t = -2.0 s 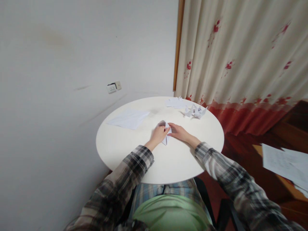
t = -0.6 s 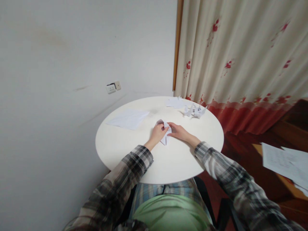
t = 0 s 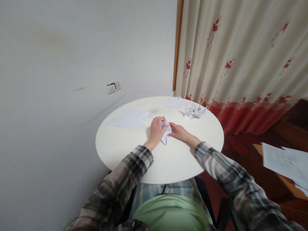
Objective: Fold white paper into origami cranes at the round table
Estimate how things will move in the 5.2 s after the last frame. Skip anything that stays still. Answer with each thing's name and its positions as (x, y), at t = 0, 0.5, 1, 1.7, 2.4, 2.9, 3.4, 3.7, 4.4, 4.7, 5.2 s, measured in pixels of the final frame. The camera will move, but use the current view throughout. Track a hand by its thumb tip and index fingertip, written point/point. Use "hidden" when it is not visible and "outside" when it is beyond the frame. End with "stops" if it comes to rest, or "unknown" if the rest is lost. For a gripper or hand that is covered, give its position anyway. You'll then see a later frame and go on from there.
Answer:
white folded origami paper: (166, 132) (166, 135) (166, 135) (165, 136) (165, 137) (165, 137) (165, 137) (165, 137) (165, 136) (165, 134) (170, 124)
left hand: (168, 125)/(165, 120) (169, 128)/(169, 126) (168, 127)/(168, 126) (169, 130)/(167, 125) (169, 129)/(168, 130) (170, 127)/(170, 127) (168, 123)/(168, 124) (169, 124)/(168, 123) (169, 128)/(166, 127) (167, 129)/(165, 122) (173, 135)/(176, 131)
right hand: (168, 135)/(166, 124) (169, 136)/(167, 123) (168, 136)/(167, 128) (170, 133)/(171, 131) (169, 130)/(173, 134) (169, 131)/(172, 134) (169, 131)/(172, 134) (170, 130)/(173, 134) (170, 131)/(173, 134) (170, 133)/(173, 133) (176, 126)/(177, 127)

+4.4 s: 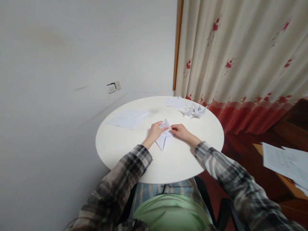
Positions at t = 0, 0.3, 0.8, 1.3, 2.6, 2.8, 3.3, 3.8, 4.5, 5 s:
white folded origami paper: (164, 135) (165, 134) (169, 124) (170, 123) (168, 122) (168, 122) (170, 121) stops
left hand: (168, 128)/(165, 127) (167, 128)/(165, 121) (172, 134)/(176, 130) (177, 139)/(177, 131) (176, 134)/(175, 134) (173, 134)/(175, 133) (171, 133)/(172, 131) (173, 132)/(174, 129) stops
right hand: (170, 131)/(173, 133) (170, 132)/(172, 132) (176, 125)/(176, 127) (178, 126)/(178, 123) (177, 125)/(177, 123) (177, 126)/(176, 123) (180, 123)/(180, 121) (179, 125)/(180, 121) stops

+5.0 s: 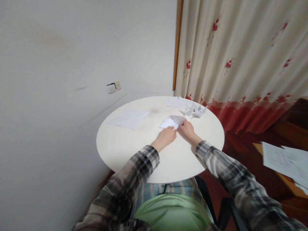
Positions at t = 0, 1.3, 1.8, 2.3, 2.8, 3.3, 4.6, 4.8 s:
left hand: (175, 133)/(177, 131) (176, 133)/(173, 129) (176, 133)/(172, 129) (176, 133)/(174, 127) (177, 134)/(178, 129) (177, 134)/(179, 130) (166, 127)/(164, 121) (166, 128)/(165, 125)
right hand: (181, 126)/(182, 122) (181, 125)/(182, 121) (180, 125)/(182, 121) (178, 126)/(181, 122) (179, 126)/(181, 124) (182, 118)/(180, 125) (178, 127)/(178, 127) (178, 127)/(177, 127)

